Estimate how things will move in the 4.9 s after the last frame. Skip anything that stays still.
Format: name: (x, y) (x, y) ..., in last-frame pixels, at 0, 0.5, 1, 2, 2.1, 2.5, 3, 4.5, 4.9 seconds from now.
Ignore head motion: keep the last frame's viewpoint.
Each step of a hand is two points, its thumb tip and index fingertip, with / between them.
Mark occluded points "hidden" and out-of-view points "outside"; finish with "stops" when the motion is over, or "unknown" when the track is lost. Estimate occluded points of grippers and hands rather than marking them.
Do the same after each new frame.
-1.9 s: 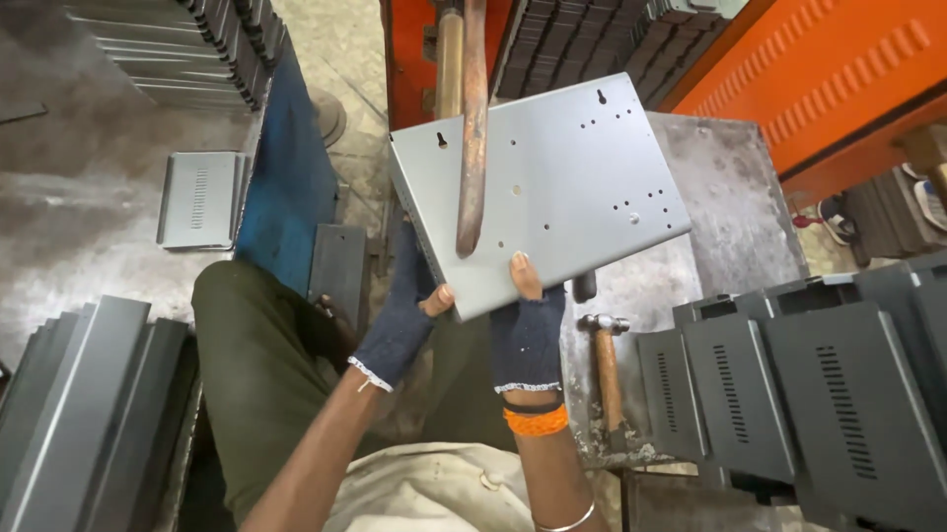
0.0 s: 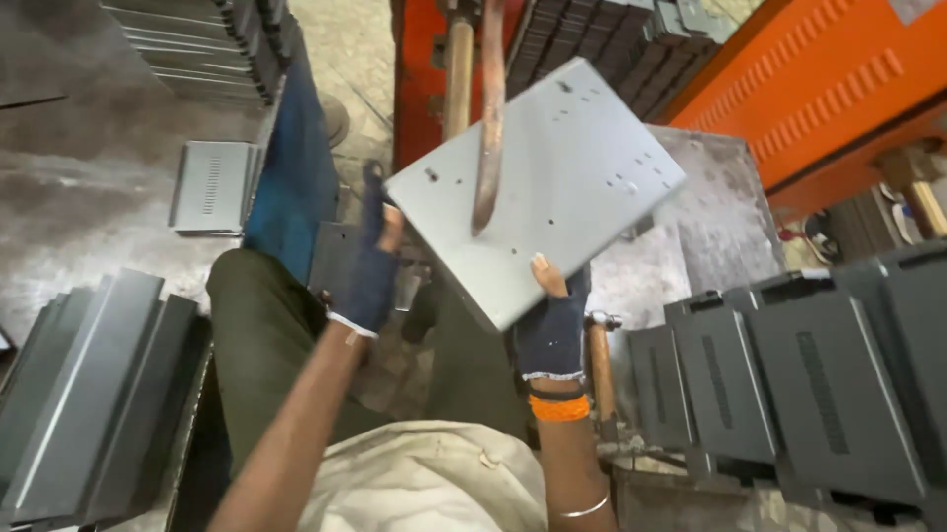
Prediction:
grey sheet-metal housing with vented ends: (536, 192) (544, 194) (549, 179) (557, 171) (554, 166) (545, 149) (531, 148) (478, 140) (481, 248)
left hand: (397, 217)/(380, 178) (432, 227)/(451, 193) (452, 209)/(469, 191) (450, 202)/(465, 205) (459, 216)/(467, 191) (487, 244)/(468, 196) (468, 246)/(439, 202) (395, 227)/(378, 190) (442, 210)/(399, 193)
right hand: (538, 258)/(538, 240) (594, 236)/(590, 225) (599, 234)/(596, 226) (604, 231)/(604, 219) (607, 221)/(605, 213) (611, 198)/(607, 193) (589, 189)/(581, 188) (548, 201)/(540, 195) (539, 247)/(578, 219)

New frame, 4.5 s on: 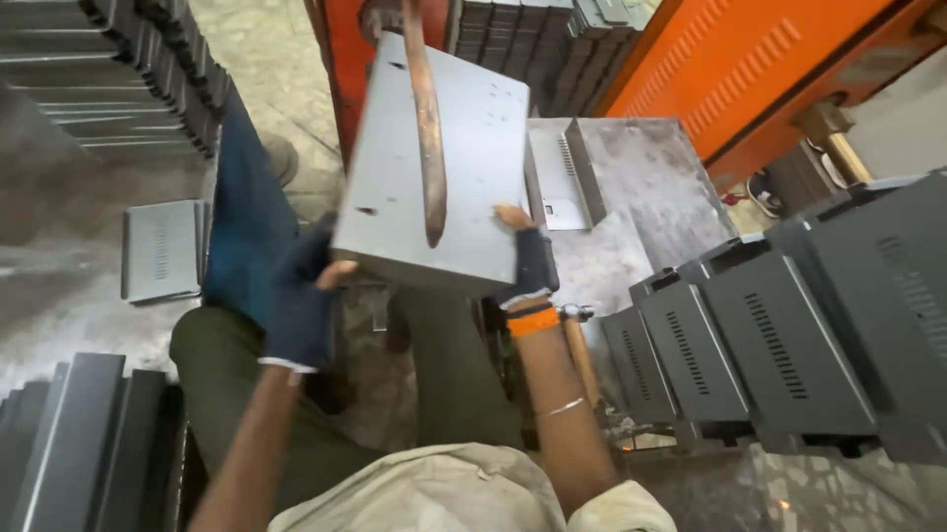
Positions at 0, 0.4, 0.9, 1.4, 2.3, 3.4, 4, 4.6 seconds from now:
grey sheet-metal housing with vented ends: (436, 166) (450, 271) (506, 248) (525, 242) (524, 232) (518, 252) (463, 356) (319, 234)
left hand: (361, 260)/(340, 225) (407, 238)/(362, 226) (444, 275)/(416, 204) (445, 282)/(419, 211) (441, 252)/(420, 189) (332, 229)/(389, 207) (360, 324)/(372, 315) (401, 227)/(373, 243)
right hand: (511, 217)/(503, 212) (507, 264)/(541, 233) (480, 208)/(496, 222) (487, 218)/(497, 220) (495, 205)/(495, 203) (474, 216)/(498, 241) (539, 307)/(505, 308) (443, 309)/(468, 233)

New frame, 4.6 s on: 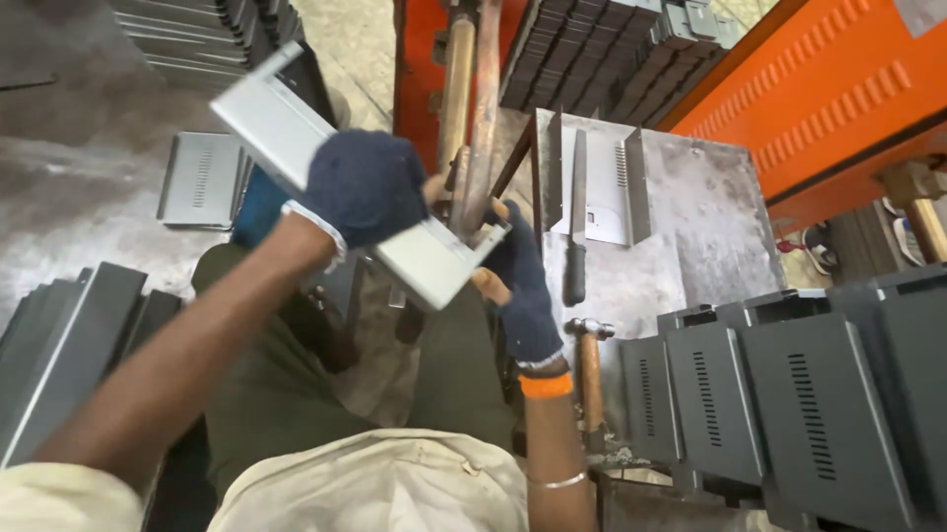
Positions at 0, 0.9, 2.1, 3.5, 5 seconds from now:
grey sheet-metal housing with vented ends: (355, 185) (363, 167) (361, 171) (345, 238) outside
left hand: (437, 189)/(406, 203) (434, 166)/(414, 177) (430, 170)/(410, 180) (416, 223)/(392, 236) outside
right hand: (469, 278)/(504, 204) (473, 259)/(502, 196) (472, 259)/(498, 186) (480, 311)/(514, 232) outside

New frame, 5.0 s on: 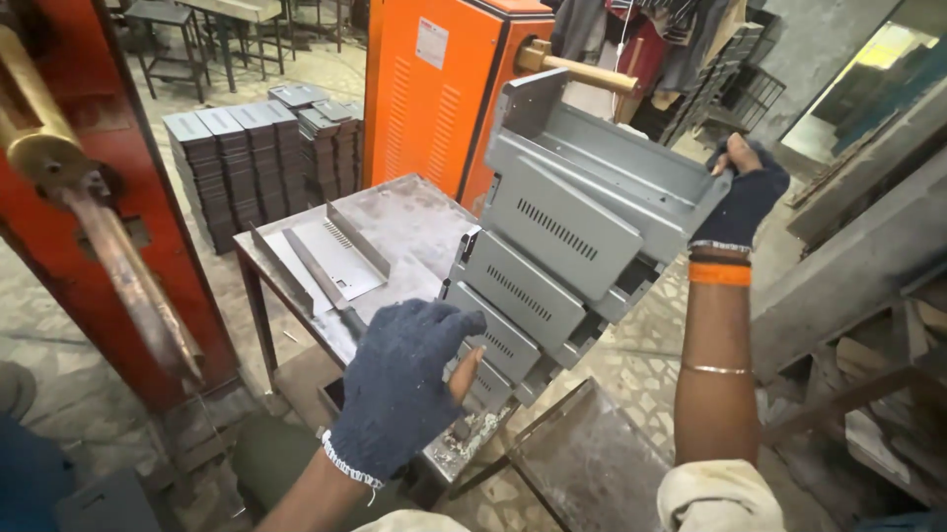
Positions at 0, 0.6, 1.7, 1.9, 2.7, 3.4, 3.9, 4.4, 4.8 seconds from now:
grey sheet-metal housing with vented ends: (610, 163) (637, 166) hidden hidden hidden hidden hidden hidden hidden
grey sheet-metal housing with holes: hidden hidden outside outside (73, 433) outside (319, 167) (265, 315) (277, 322)
small vented metal end plate: outside outside outside outside outside outside (55, 498) (80, 482) (159, 440)
left hand: (473, 354)/(477, 331) (478, 347)/(478, 322) outside outside outside outside (15, 498)/(34, 530) (117, 525)/(139, 441) (113, 446)/(181, 441)
right hand: (739, 141)/(735, 150) (755, 156)/(747, 176) outside outside (63, 479)/(89, 414) outside (290, 231)/(330, 218) (260, 340)/(251, 340) (253, 386)/(246, 376)

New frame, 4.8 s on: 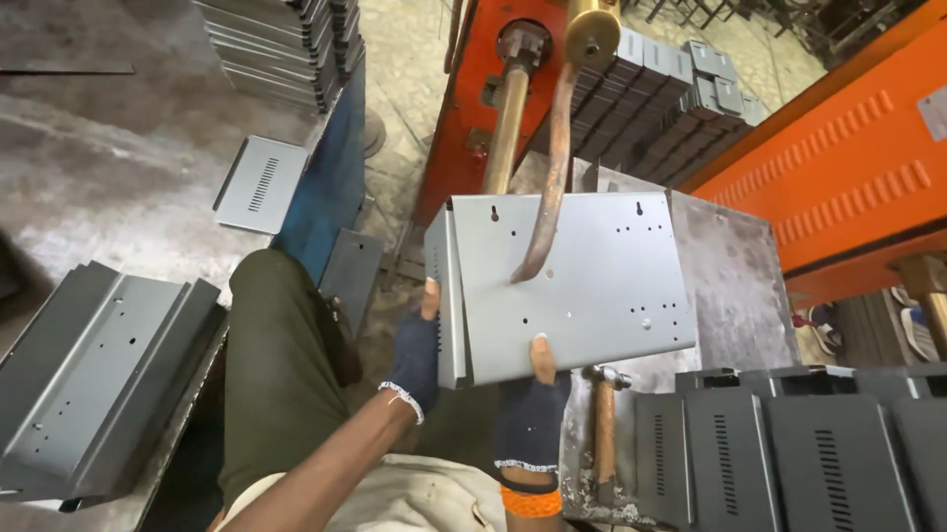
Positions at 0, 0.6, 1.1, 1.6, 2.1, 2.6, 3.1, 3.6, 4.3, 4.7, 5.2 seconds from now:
grey sheet-metal housing with holes: (570, 285) (562, 280) (576, 250) (578, 231) (591, 234) (575, 239) (566, 243) (573, 229) (577, 226) stops
small vented metal end plate: (444, 300) (453, 285) (481, 264) (492, 240) (491, 247) (499, 297) (537, 337) (543, 321) (541, 319) (541, 322) (532, 320)
left hand: (429, 287)/(451, 313) (450, 309)/(446, 282) (502, 356)/(456, 239) (494, 326)/(457, 213) (492, 337)/(463, 223) (454, 248)/(441, 210) (466, 261)/(487, 228) (473, 250)/(498, 232) (477, 257)/(495, 238) (473, 261)/(495, 238) (467, 263)/(489, 242)
right hand: (540, 348)/(534, 325) (544, 323)/(548, 314) (552, 291)/(558, 282) (555, 277)/(556, 271) (559, 284)/(564, 279) (582, 291)/(588, 281) (612, 289)/(602, 283) (619, 274)/(612, 269) (621, 287)/(614, 274) stops

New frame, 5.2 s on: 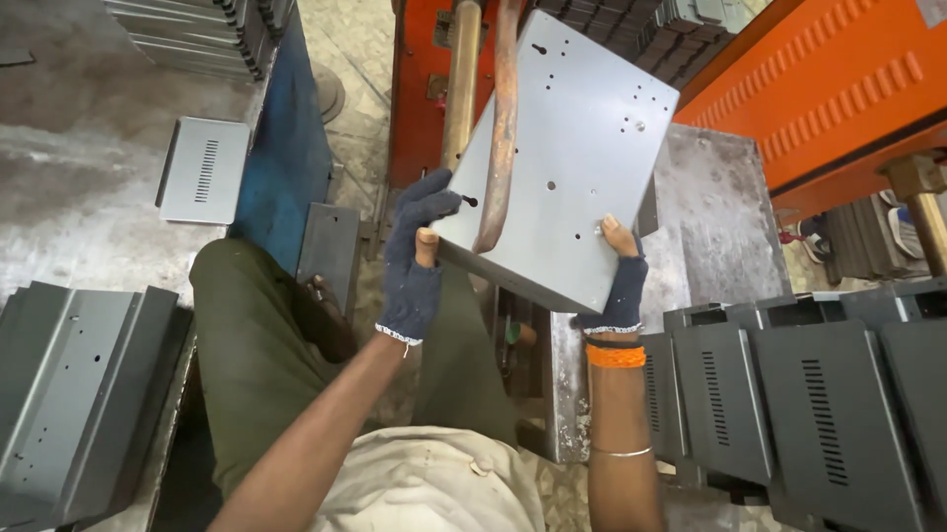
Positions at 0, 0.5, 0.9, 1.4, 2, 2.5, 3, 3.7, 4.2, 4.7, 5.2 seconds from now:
grey sheet-metal housing with holes: (559, 163) (562, 161) (554, 131) (551, 126) (512, 126) (486, 130) (493, 198) (481, 223) (477, 210) (478, 222) (496, 242)
small vented metal end plate: (511, 284) (517, 287) (548, 258) (542, 253) (492, 252) (444, 250) (425, 251) (432, 295) (434, 293) (432, 293) (422, 246)
wooden-handled ball-peen hammer: (624, 370) (624, 370) (624, 370) (624, 370) (624, 370) (624, 370) (624, 370) (608, 364) (550, 431) (566, 382) (607, 353)
left hand: (433, 226)/(456, 198) (451, 234)/(459, 212) (506, 242)/(465, 171) (496, 259)/(452, 215) (434, 243)/(401, 173) (395, 225)/(373, 172) (448, 237)/(417, 190) (460, 283)/(413, 244) (460, 278)/(416, 244) (445, 261)/(404, 220) (450, 227)/(410, 176)
right hand: (606, 222)/(596, 213) (612, 230)/(616, 207) (622, 176)/(611, 165) (620, 173)/(609, 171) (569, 187)/(565, 168) (541, 183)/(546, 162) (527, 230)/(517, 215) (588, 337)/(602, 330) (505, 341)/(529, 303) (557, 318)/(550, 310) (586, 331)/(603, 313)

